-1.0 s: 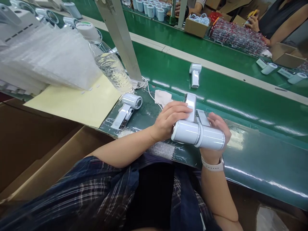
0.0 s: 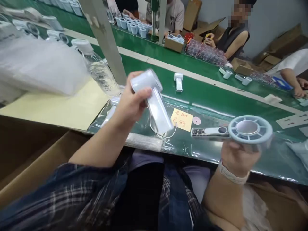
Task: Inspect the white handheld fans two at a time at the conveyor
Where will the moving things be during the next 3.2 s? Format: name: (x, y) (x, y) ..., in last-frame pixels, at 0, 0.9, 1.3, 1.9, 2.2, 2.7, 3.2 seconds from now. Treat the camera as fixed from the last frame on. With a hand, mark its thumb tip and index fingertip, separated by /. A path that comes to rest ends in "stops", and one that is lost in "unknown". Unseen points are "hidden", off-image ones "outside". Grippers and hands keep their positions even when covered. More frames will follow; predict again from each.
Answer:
white handheld fan: (152, 96) (191, 125) (198, 128) (301, 149) (301, 149) hidden hidden
white handheld fan: (238, 132) (202, 129) (208, 128) outside outside hidden hidden
white handheld fan: (111, 110) (111, 110) (111, 110) (136, 94) (151, 85) (167, 102) (160, 96)
white handheld fan: (179, 81) (179, 81) (179, 81) (179, 81) (179, 81) (175, 80) (134, 85)
left hand: (152, 101)/(145, 82) (186, 127)/(190, 115) (178, 131)/(184, 116) unknown
right hand: (231, 148)/(242, 124) (199, 131)/(205, 121) (196, 137)/(214, 126) (214, 128)/(223, 119) (191, 118)/(195, 109) (182, 96)/(182, 94) (176, 117)/(170, 110)

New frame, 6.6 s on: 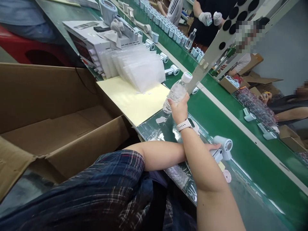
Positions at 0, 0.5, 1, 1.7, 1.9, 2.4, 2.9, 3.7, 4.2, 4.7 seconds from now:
white handheld fan: hidden hidden (212, 153) (216, 149) (217, 150) (216, 152) (217, 151) (214, 134) (210, 120) (212, 145)
white handheld fan: hidden hidden hidden (227, 155) (225, 157) (226, 161) (226, 158) (225, 140) (225, 126) (220, 145)
small white wiping cloth: (192, 127) (192, 127) (243, 142) (221, 164) (220, 166) (221, 167) (221, 166) (220, 161) (207, 152) (215, 157)
right hand: (168, 98)/(184, 89) (197, 121)/(195, 119) (254, 144)/(250, 141) (223, 151)/(230, 145) (224, 152)/(227, 145) (224, 162)/(227, 149) (226, 157)/(228, 149) (227, 160)/(230, 150) (213, 157)/(211, 150) (223, 161)/(221, 154)

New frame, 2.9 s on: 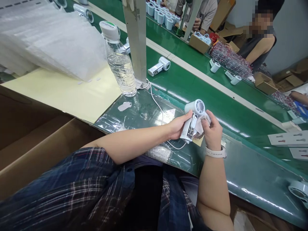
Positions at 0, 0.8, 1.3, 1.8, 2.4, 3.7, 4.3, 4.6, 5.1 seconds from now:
white handheld fan: (193, 117) (184, 100) (170, 85) (188, 112) (182, 97) (176, 95) (180, 98) (176, 94) (190, 118)
white handheld fan: (203, 119) (195, 103) (188, 87) (194, 110) (193, 100) (188, 97) (191, 97) (187, 96) (199, 123)
small white wiping cloth: (199, 128) (199, 124) (182, 121) (195, 122) (197, 120) (197, 120) (197, 120) (191, 119) (205, 125)
white charging cable: (162, 116) (162, 116) (162, 116) (162, 116) (159, 134) (161, 133) (162, 133) (166, 106) (166, 106)
left hand: (191, 111)/(203, 119) (179, 92)/(190, 103) (167, 75)/(183, 87) (194, 108)/(192, 116) (183, 91)/(188, 102) (170, 80)/(182, 99) (171, 90)/(183, 106) (168, 84)/(180, 102) (188, 107)/(188, 126)
right hand: (201, 119)/(204, 111) (204, 121)/(208, 111) (190, 123)/(188, 118) (202, 124)/(200, 119) (179, 130)/(182, 129) (183, 123)/(180, 130) (185, 122)/(182, 129) (190, 122)/(190, 119) (215, 118)/(212, 118)

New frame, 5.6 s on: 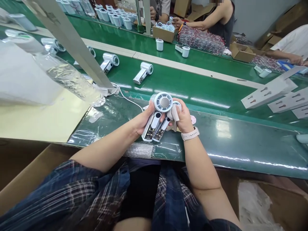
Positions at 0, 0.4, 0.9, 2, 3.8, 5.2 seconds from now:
white handheld fan: (160, 112) (152, 107) (158, 98) (158, 95) (158, 102) (166, 113)
white handheld fan: (171, 117) (168, 110) (174, 91) (183, 97) (175, 102) (177, 114)
small white wiping cloth: (174, 116) (192, 109) (192, 115) (192, 115) (192, 115) (173, 123)
left hand: (149, 99)/(159, 120) (138, 96)/(156, 119) (156, 104)/(161, 102) (164, 110)/(161, 101) (148, 93)/(165, 107) (157, 105)/(168, 123)
right hand: (173, 104)/(169, 101) (200, 100)/(201, 95) (166, 117)/(171, 102) (173, 110)/(175, 105) (170, 109)/(168, 98) (174, 107)/(176, 102)

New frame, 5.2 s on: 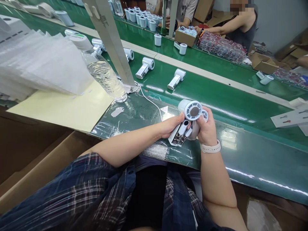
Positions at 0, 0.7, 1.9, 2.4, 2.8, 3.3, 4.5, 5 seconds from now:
white handheld fan: (188, 119) (176, 109) (186, 106) (180, 107) (187, 106) (189, 107) (187, 116) (183, 119)
white handheld fan: (198, 122) (192, 115) (207, 112) (203, 113) (207, 112) (206, 111) (208, 121) (204, 122)
small white wiping cloth: (194, 130) (199, 125) hidden hidden hidden hidden hidden hidden
left hand: (182, 111)/(186, 128) (169, 99)/(178, 121) (183, 111)/(187, 102) (180, 110)/(181, 104) (184, 112)/(185, 99) (187, 111)/(188, 101) (186, 114)/(189, 109) (189, 126)/(191, 102)
right hand: (197, 115)/(197, 109) (209, 111)/(213, 106) (211, 115)/(198, 112) (208, 112)/(197, 118) (213, 114)/(205, 110) (207, 112)/(204, 108) (199, 123)/(211, 109) (189, 122)/(204, 105)

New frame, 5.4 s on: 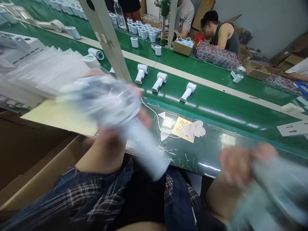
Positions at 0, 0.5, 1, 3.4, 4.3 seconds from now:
white handheld fan: (174, 119) (166, 107) (178, 120) (283, 169) hidden
white handheld fan: (279, 196) (221, 141) (253, 155) (299, 176) hidden
white handheld fan: (188, 91) (188, 91) (188, 91) (188, 91) (168, 88)
white handheld fan: (160, 81) (160, 81) (160, 81) (160, 81) (151, 88)
right hand: (220, 167)/(224, 145) (209, 151)/(225, 138) (254, 157)/(264, 149) (212, 112)/(217, 108) (173, 100)/(175, 102)

